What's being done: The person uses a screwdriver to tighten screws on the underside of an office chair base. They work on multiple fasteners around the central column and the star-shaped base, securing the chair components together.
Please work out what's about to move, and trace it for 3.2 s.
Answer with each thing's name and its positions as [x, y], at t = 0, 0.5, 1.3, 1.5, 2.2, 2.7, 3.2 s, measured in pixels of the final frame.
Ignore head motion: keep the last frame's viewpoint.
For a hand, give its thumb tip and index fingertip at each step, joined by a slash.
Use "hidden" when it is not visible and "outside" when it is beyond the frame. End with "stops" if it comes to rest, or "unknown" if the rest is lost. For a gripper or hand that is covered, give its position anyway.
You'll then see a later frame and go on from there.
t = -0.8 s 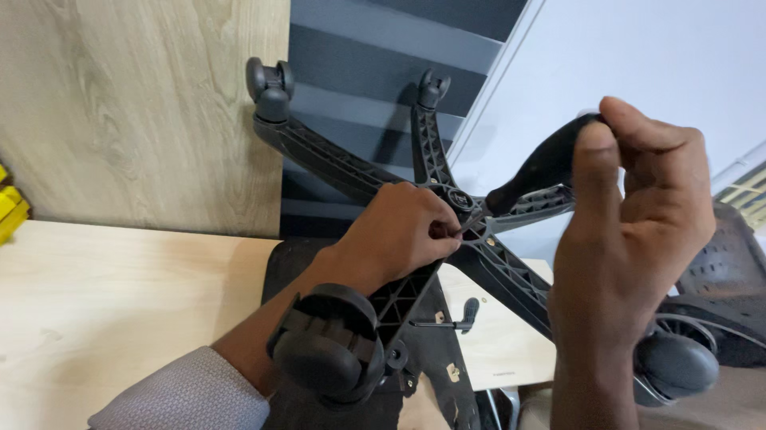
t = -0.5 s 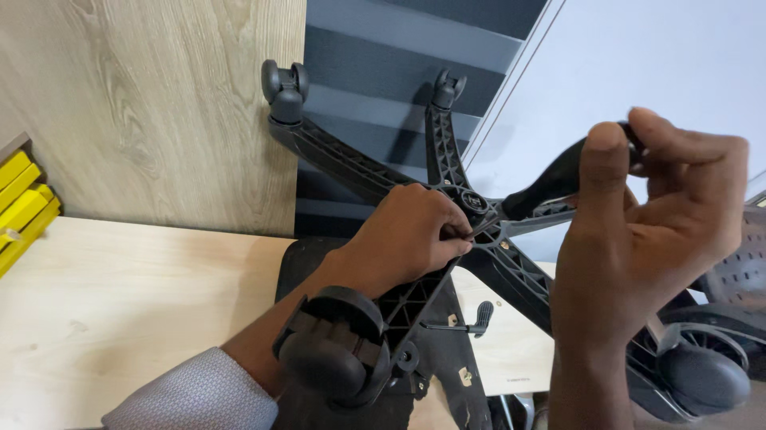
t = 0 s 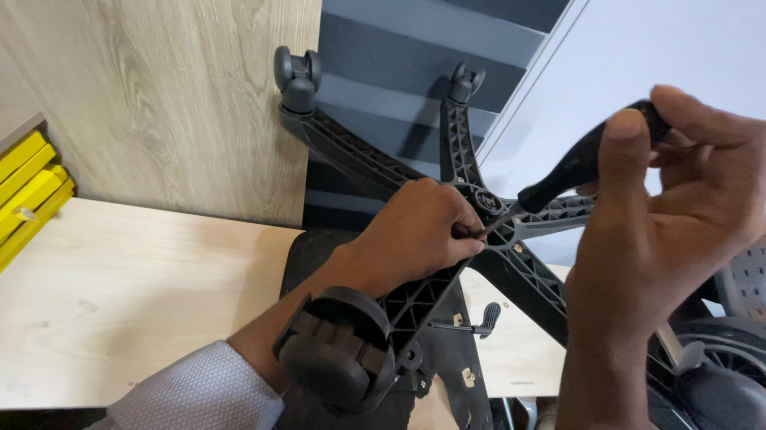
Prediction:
black-handled screwdriver: [572, 171] [569, 169] [560, 168] [563, 173] [555, 172] [559, 171] [578, 187]
right hand: [622, 139]/[643, 120] [632, 135]/[636, 111] [620, 129]/[638, 113] [627, 128]/[653, 110] [603, 131]/[641, 115] [611, 121]/[655, 102] [638, 162]/[660, 146]

